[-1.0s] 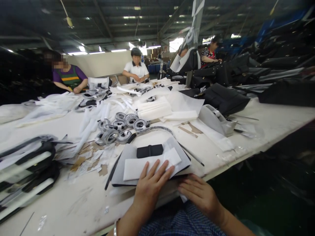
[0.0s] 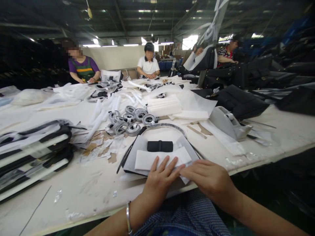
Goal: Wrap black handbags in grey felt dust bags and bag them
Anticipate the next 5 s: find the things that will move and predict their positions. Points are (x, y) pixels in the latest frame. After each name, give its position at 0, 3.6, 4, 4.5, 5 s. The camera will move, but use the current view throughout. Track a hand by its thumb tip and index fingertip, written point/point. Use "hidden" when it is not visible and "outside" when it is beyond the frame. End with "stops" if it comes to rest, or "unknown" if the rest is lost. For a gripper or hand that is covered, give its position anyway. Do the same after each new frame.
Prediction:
translucent plastic strip: (186, 169) (184, 158) (182, 159) stops
right hand: (190, 175)/(180, 174) (280, 155)/(263, 154) (212, 188)/(216, 188) (180, 159)/(184, 156) (179, 159)/(181, 154)

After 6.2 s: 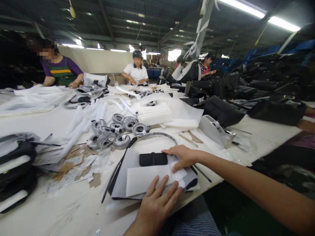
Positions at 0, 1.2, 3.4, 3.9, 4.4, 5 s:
black handbag with white protective wrapping: (153, 173) (156, 170) hidden hidden (149, 149) (148, 148)
translucent plastic strip: (178, 172) (176, 173) hidden hidden (162, 139) (159, 137)
translucent plastic strip: hidden hidden (217, 146) (194, 165) (185, 167) (187, 186)
left hand: (176, 198)/(182, 189) (134, 192)/(145, 176) unknown
right hand: (173, 171)/(162, 150) (175, 211)/(166, 204) (218, 139)/(217, 142) (199, 183)/(196, 182) (178, 171)/(183, 156) (176, 171)/(182, 156)

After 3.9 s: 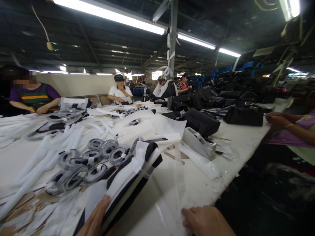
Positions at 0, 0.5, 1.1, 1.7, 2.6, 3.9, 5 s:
black handbag with white protective wrapping: hidden (126, 181) (124, 180) (123, 181) (154, 203) (153, 205) (152, 202)
translucent plastic strip: hidden (140, 166) (137, 163) (135, 162) (180, 194) (181, 201) (178, 196)
translucent plastic strip: (181, 190) (173, 194) (178, 221) (153, 227) outside (136, 166) (144, 182)
right hand: (190, 215)/(186, 214) (167, 202)/(170, 178) (164, 201)/(169, 179) (135, 222)/(137, 190) outside (130, 170)/(137, 145) (137, 168)/(140, 172)

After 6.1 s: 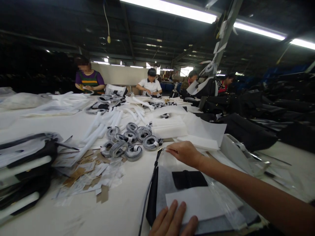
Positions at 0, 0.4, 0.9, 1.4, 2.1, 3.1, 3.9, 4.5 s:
black handbag with white protective wrapping: (194, 197) (195, 195) (196, 199) (196, 197) (199, 197) (201, 196) (205, 198) (204, 198)
translucent plastic strip: (229, 205) (226, 193) (227, 197) (227, 201) (233, 203) (234, 200) (235, 202) (234, 203)
translucent plastic strip: (167, 161) (173, 180) (174, 185) (177, 158) (172, 159) (177, 187) (183, 196) (184, 202)
left hand: (188, 226)/(197, 217) (186, 227)/(196, 218) (186, 230)/(196, 218) (189, 225)/(196, 216) (194, 223)/(201, 216) (195, 230)/(197, 219) (186, 232)/(192, 219) (183, 232)/(188, 216)
right hand: (166, 150)/(167, 151) (178, 190)/(172, 191) (182, 196)/(173, 196) (175, 147)/(172, 146) (170, 146)/(166, 144) (181, 209)/(171, 205) (195, 219)/(186, 214) outside

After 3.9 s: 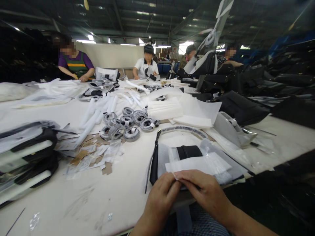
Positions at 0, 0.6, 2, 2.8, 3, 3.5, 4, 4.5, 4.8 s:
black handbag with white protective wrapping: (193, 164) (192, 164) (184, 162) (188, 160) (190, 158) (191, 161) (189, 163) (187, 161) (186, 161)
translucent plastic strip: (218, 164) (217, 165) (209, 151) (212, 151) (213, 151) (215, 160) (214, 161) (213, 160) (210, 159)
translucent plastic strip: (175, 164) (176, 168) (171, 164) (170, 162) (177, 166) (190, 213) (192, 225) (181, 182) (176, 175)
left hand: (176, 188)/(181, 179) (174, 188)/(178, 178) (176, 186)/(185, 180) (177, 186)/(185, 178) (177, 187)/(184, 178) (177, 188)/(184, 178) (175, 187)/(183, 178) (175, 190)/(180, 181) (170, 189)/(175, 182)
right hand: (184, 178)/(176, 176) (190, 197)/(176, 190) (166, 149)/(160, 149) (165, 147)/(163, 150) (188, 167)/(179, 162) (196, 215)/(183, 210) outside/(187, 230) (185, 182)/(175, 182) (173, 168)/(172, 172)

